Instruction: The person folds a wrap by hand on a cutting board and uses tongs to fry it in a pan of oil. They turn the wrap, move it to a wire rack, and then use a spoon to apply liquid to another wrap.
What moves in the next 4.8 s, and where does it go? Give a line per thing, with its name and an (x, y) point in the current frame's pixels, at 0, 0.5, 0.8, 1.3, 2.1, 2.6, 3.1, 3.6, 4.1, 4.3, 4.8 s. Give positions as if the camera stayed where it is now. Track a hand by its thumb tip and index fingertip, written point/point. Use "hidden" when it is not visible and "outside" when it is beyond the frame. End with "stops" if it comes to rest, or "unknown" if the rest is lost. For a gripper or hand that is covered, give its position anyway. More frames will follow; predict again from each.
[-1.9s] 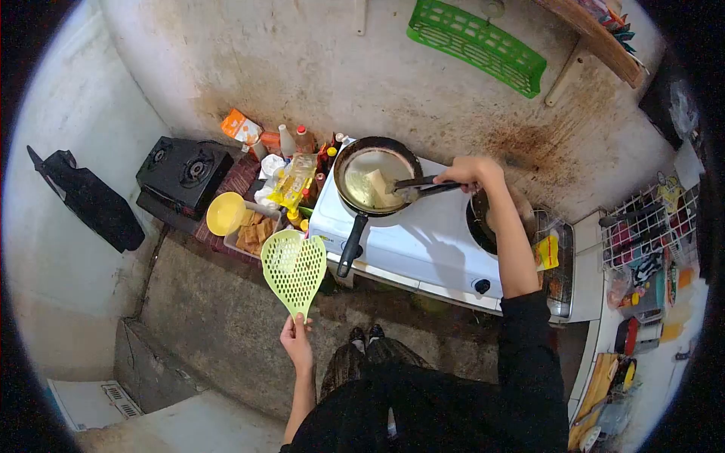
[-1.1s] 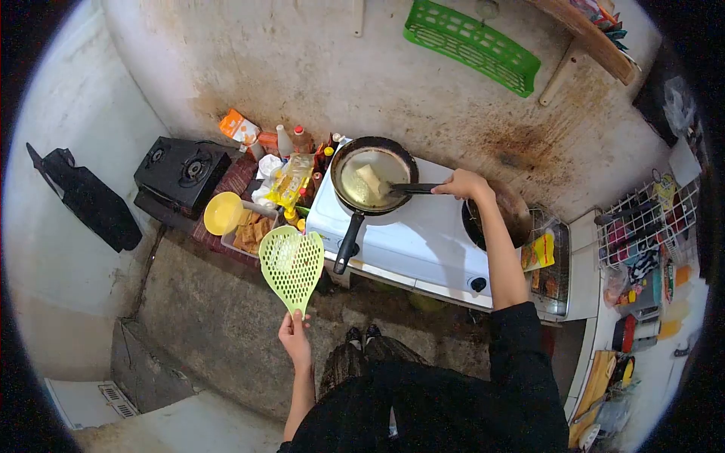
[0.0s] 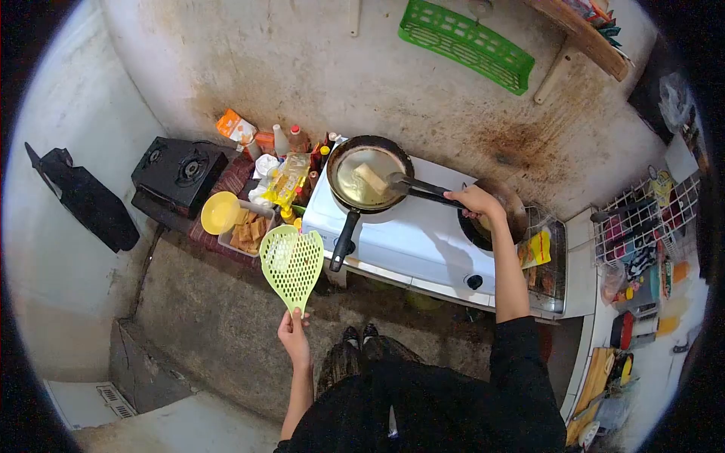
metal tongs with black handles: (426, 191) (415, 193) (412, 195) (420, 198) (409, 192) (419, 198) (411, 190) (407, 194) (443, 203) (493, 235) (587, 333)
light green plastic strainer: (292, 263) (289, 266) (291, 266) (289, 268) (287, 267) (290, 263) (292, 262) (285, 265) (317, 249) (370, 241) (511, 291)
left hand: (295, 308)/(302, 304) (293, 312)/(300, 308) (294, 311)/(300, 307) (293, 312)/(301, 310) (292, 311)/(299, 308) (294, 308)/(300, 305) (295, 308)/(302, 305) (289, 310)/(295, 307) (314, 298)/(321, 295) (357, 291)/(359, 290) (491, 324)/(487, 322)
right hand: (446, 194)/(463, 210) (431, 199)/(449, 210) (431, 202)/(442, 201) (436, 197)/(443, 206) (427, 194)/(446, 207) (436, 202)/(451, 217) (427, 197)/(439, 214) (425, 204)/(434, 221) (461, 220)/(455, 236) (509, 264)/(483, 267) (574, 364)/(560, 350)

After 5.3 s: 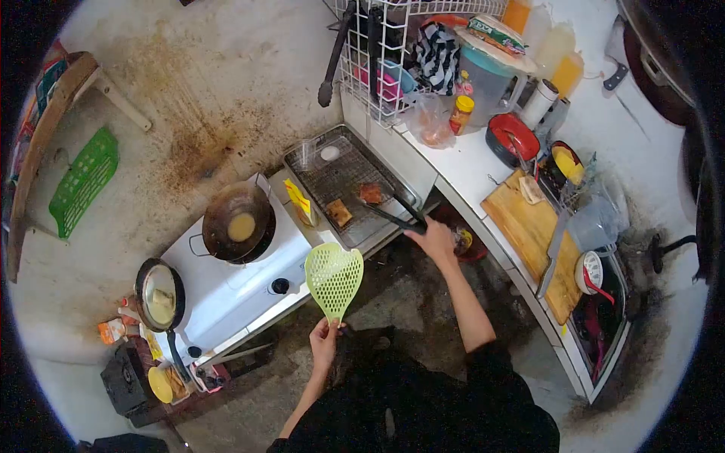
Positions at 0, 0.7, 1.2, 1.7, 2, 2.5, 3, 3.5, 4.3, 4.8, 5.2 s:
metal tongs with black handles: (395, 213) (386, 186) (381, 196) (393, 187) (388, 195) (385, 193) (398, 184) (512, 205) (593, 243) (591, 242) (589, 246)
light green plastic strainer: (334, 277) (339, 225) (342, 219) (347, 204) (353, 200) (351, 199) (353, 195) stops
reddish-brown fried wrap: (370, 194) (367, 196) (354, 197) (350, 176) (358, 189) (353, 191) (359, 193) stops
pale square folded wrap: (530, 189) (530, 189) (530, 189) (530, 189) (530, 189) (530, 189) (530, 189) (530, 189) (534, 191) (531, 199) (538, 204)
left hand: (336, 319)/(339, 315) (340, 258)/(343, 261) (340, 249)/(343, 254) (350, 227)/(351, 230) (358, 218)/(357, 223) (358, 220)/(362, 229) (359, 217)/(367, 229) (396, 237)/(398, 240) (537, 204)/(527, 175) (532, 197)/(524, 188) (540, 206)/(539, 190)
right hand: (406, 232)/(428, 218) (411, 189)/(435, 195) (406, 201)/(426, 213) (420, 199)/(426, 212) (408, 211)/(423, 209) (404, 210)/(421, 202) (409, 212)/(426, 201) (509, 265)/(508, 259) (591, 289)/(576, 291) (590, 290)/(577, 292) (588, 295)/(577, 295)

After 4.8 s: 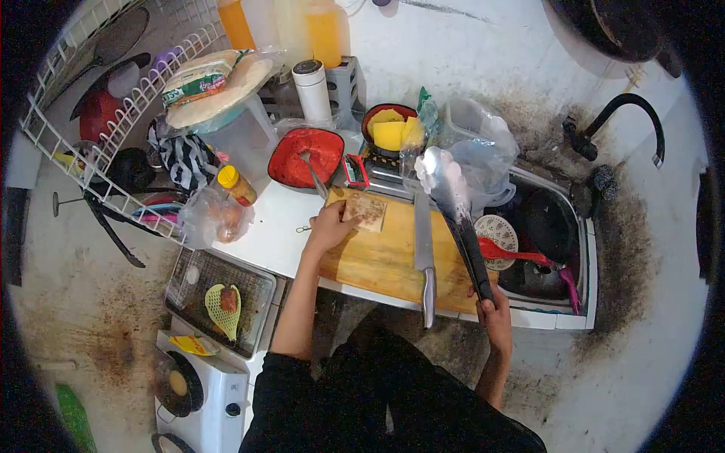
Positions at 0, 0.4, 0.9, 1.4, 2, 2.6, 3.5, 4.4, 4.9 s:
metal tongs with black handles: (462, 225) (464, 230) (427, 246) (430, 238) (431, 251) (420, 273) (394, 279) (259, 399) outside
pale square folded wrap: (365, 213) (371, 218) (334, 250) (335, 251) (332, 251) (331, 252) (330, 250) (195, 393) outside
left hand: (359, 217)/(348, 209) (368, 227)/(359, 205) (322, 262)/(295, 229) (349, 268)/(298, 238) (323, 261)/(303, 250) (311, 268)/(309, 253) (309, 273)/(302, 257) (272, 431)/(267, 424) outside
right hand: (486, 300)/(477, 293) (488, 302)/(481, 293) (471, 306)/(472, 284) (464, 306)/(469, 280) (471, 310)/(466, 301) (482, 294)/(481, 314) (450, 306)/(451, 304) (306, 420)/(308, 402) outside

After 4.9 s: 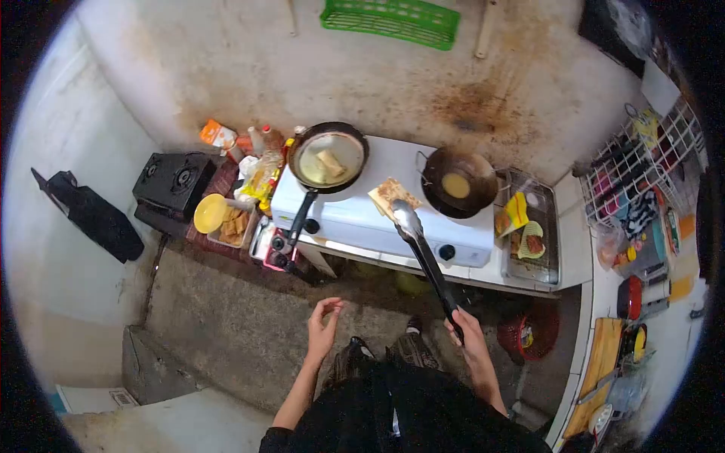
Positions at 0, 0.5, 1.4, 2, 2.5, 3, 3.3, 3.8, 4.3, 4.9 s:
metal tongs with black handles: (426, 258) (340, 189) (333, 178) (325, 174) (324, 166) (326, 151) (336, 149) (344, 154) (353, 145) (351, 159)
narrow rolled wrap: (331, 163) (331, 163) (331, 163) (331, 163) (331, 163) (328, 154) (326, 149) (317, 148) (315, 145) (317, 137)
pale square folded wrap: (394, 199) (312, 167) (313, 169) (307, 165) stops
left hand: (339, 308)/(339, 301) (296, 285)/(296, 278) (252, 240)/(254, 234) (251, 243)/(252, 237) (286, 249)/(282, 234) (286, 251)/(284, 237) (285, 249)/(283, 235) (282, 246)/(281, 234) stops
right hand: (456, 311)/(445, 303) (364, 205)/(365, 218) (350, 191)/(355, 203) (343, 190)/(354, 175) (333, 186)/(345, 174) (336, 169)/(347, 158) (346, 169)/(358, 158) (362, 157)/(384, 174) (364, 135)/(376, 155) (364, 167)/(377, 179)

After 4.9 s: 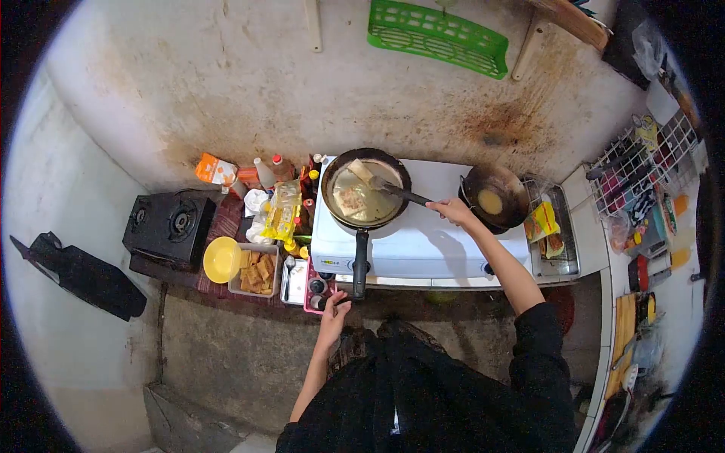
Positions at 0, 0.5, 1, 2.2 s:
metal tongs with black handles: (408, 195) (430, 188) (424, 213) (458, 209)
narrow rolled wrap: (364, 172) (379, 172) (380, 201) (390, 195)
left hand: (348, 304)/(342, 292) (348, 307)/(344, 296) (350, 305)/(347, 294) (365, 273)/(361, 278)
right hand: (427, 204)/(435, 213) (449, 209)/(458, 193) (454, 233)/(455, 209) (484, 248)/(481, 243)

